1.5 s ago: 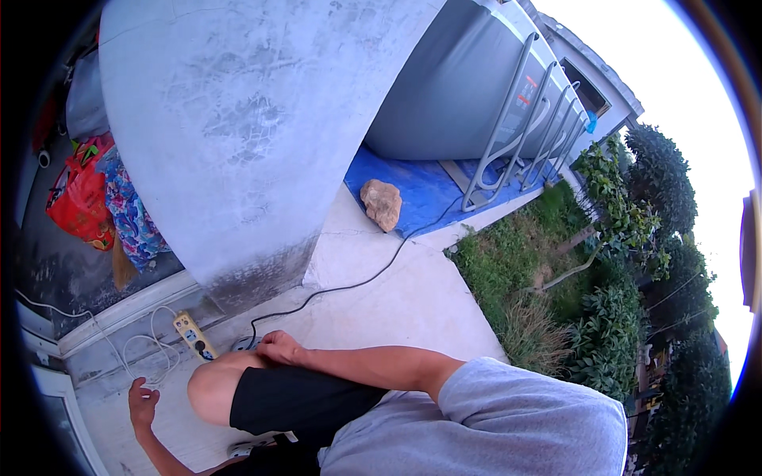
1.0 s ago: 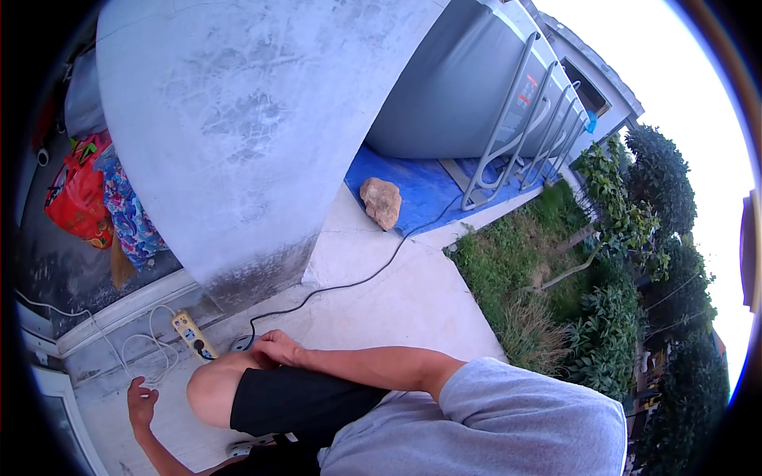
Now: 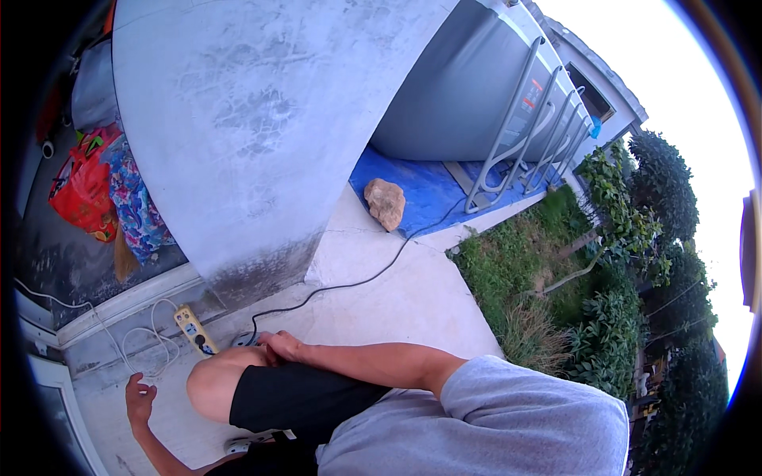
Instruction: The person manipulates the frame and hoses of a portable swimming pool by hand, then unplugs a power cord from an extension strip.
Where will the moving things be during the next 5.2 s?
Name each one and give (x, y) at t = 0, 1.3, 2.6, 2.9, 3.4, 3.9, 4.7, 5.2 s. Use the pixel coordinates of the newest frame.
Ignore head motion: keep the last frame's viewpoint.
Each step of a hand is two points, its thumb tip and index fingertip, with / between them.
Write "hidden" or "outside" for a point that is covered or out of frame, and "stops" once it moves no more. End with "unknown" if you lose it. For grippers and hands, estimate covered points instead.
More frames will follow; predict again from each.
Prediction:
left hand: (151, 391)/(139, 374) (151, 395)/(135, 380) (171, 465)/(151, 453) (165, 445)/(148, 432) (163, 438)/(147, 426) stops
right hand: (260, 337)/(269, 357) (270, 323)/(278, 343) (249, 360)/(256, 367) (205, 311)/(202, 306) (194, 304)/(188, 297) stops

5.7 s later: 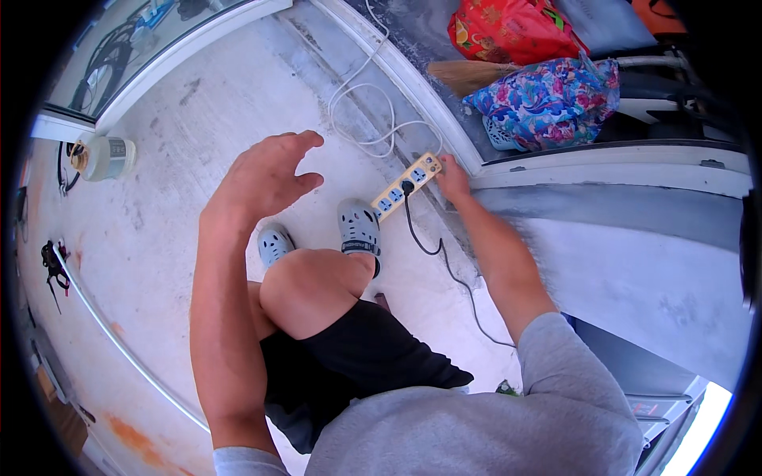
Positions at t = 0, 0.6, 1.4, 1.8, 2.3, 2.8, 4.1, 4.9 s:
left hand: (311, 177)/(316, 144) (310, 177)/(311, 142) (294, 185)/(295, 150) (304, 183)/(307, 149) (320, 172)/(329, 141) (341, 163)/(349, 145) (350, 162)/(357, 145) (345, 158)/(351, 143)
right hand: (439, 174)/(445, 162) (427, 229)/(432, 231) (429, 270)/(434, 273) (427, 274)/(431, 280) (430, 292)/(432, 298) (404, 239)/(405, 234) (442, 258)/(442, 255) (436, 254)/(436, 251)

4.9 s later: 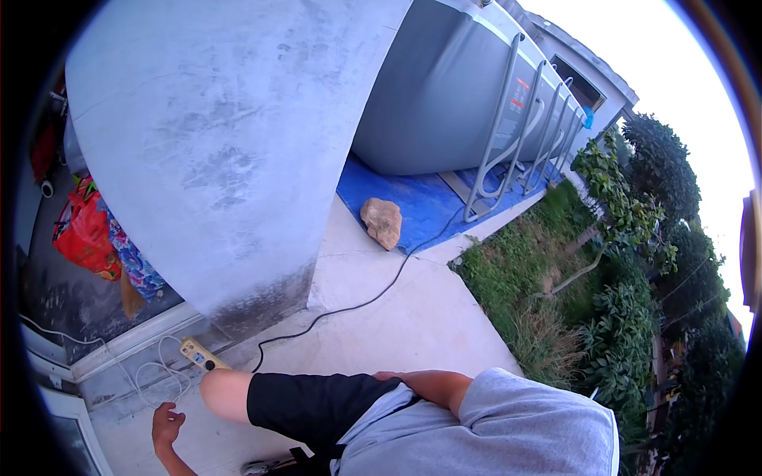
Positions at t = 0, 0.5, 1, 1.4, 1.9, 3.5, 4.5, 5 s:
left hand: (181, 419)/(173, 409) (181, 420)/(172, 410) (181, 421)/(172, 411) (181, 420)/(172, 411) (181, 422)/(172, 412) (183, 443)/(174, 433) (197, 457)/(193, 450) (198, 448)/(189, 439)
right hand: (227, 401)/(227, 398) (226, 403)/(226, 399) (227, 403)/(226, 399) (227, 402)/(227, 399) (226, 402)/(227, 398) (343, 399)/(342, 398) (362, 396)/(366, 396) (337, 377)/(341, 380)

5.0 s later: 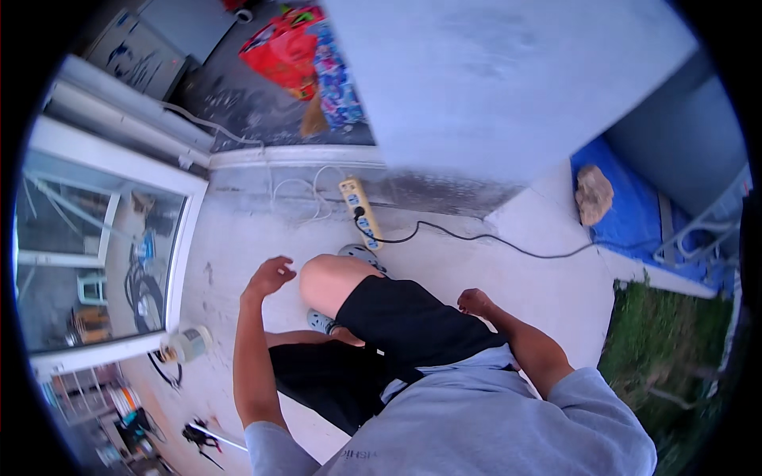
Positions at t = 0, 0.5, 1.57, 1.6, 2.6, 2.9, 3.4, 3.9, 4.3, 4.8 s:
black power plug with cord: (358, 212) (358, 212) hidden hidden (376, 241) (389, 230) (416, 210) (472, 230) (507, 267) (500, 278)
left hand: (293, 275)/(290, 264) (340, 239)/(334, 236) (368, 211)/(356, 215) (369, 210)/(356, 214) (371, 214)/(357, 220) (347, 223)/(336, 230) (316, 238)/(303, 242) (348, 268)/(333, 273) (378, 291)/(370, 285) (411, 296)/(411, 288)
right hand: (459, 301)/(460, 305) (390, 235)/(400, 244) (379, 244)/(379, 242) (378, 242)/(380, 241) (376, 245)/(378, 256) (392, 236)/(392, 249) (427, 210)/(432, 221) (476, 228)/(473, 244) (510, 264)/(498, 277) (503, 280)/(493, 293)

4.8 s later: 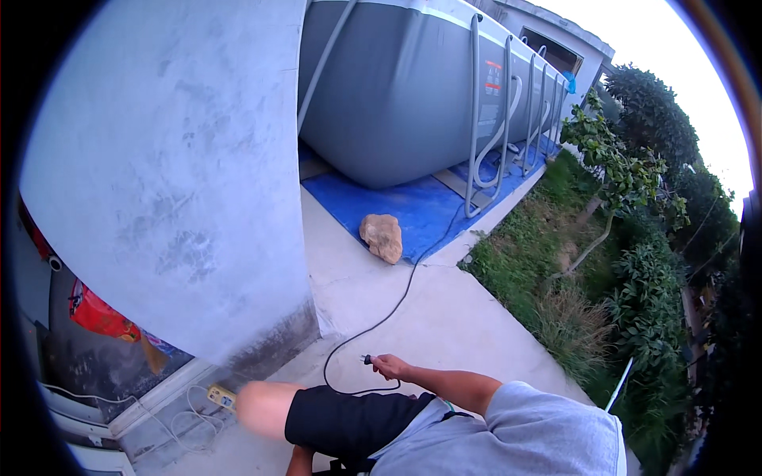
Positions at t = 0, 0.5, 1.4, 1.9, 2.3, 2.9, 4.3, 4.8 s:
yellow power strip: (226, 399) (226, 399) (226, 399) (226, 399) (226, 399) (230, 420) stops
black power plug with cord: (368, 359) (369, 363) (382, 361) (357, 369) (335, 375) (301, 383) (251, 416) (248, 417)
left hand: (329, 427)/(324, 422) (336, 429)/(331, 423) (354, 427)/(348, 419) (301, 431)/(291, 436) (286, 409)/(273, 421) (268, 431)/(258, 440) (238, 421)/(252, 413) (238, 420)/(250, 410)
right hand: (372, 358)/(377, 371) (372, 359)/(377, 373) (385, 362)/(387, 372) (372, 363)/(381, 373) (377, 365)/(381, 374) (305, 381)/(311, 381) (251, 413)/(256, 407) (250, 415)/(255, 410)

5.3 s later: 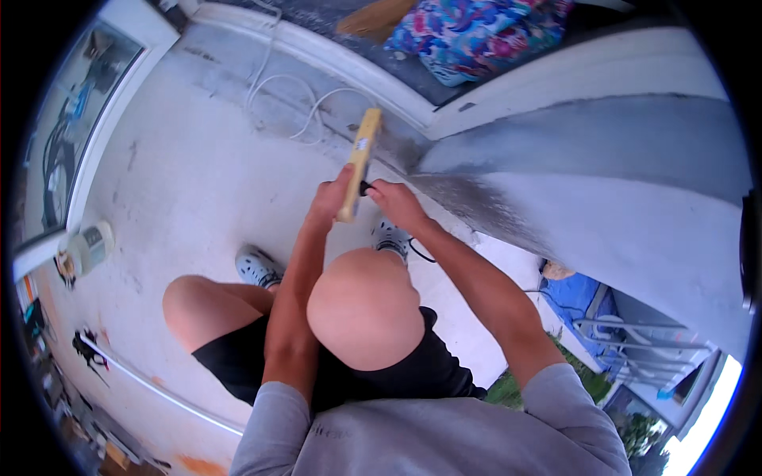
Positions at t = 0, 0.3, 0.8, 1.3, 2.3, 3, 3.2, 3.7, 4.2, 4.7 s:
yellow power strip: (360, 164) (354, 156) (339, 134) (354, 132) (368, 136) (372, 138) stops
black power plug with cord: (364, 188) (355, 175) (334, 146) (351, 141) (361, 144) (365, 145) stops
left hand: (351, 166)/(351, 190) (338, 151)/(340, 172) (339, 119)/(344, 140) (340, 117)/(351, 136) (352, 118)/(358, 140) (357, 119)/(363, 140) stops
right hand: (372, 191)/(379, 193) (361, 179)/(368, 183) (367, 167)/(365, 166) (376, 158)/(373, 145) (380, 153)/(381, 138) (380, 145)/(384, 130) (379, 147)/(382, 131) unknown

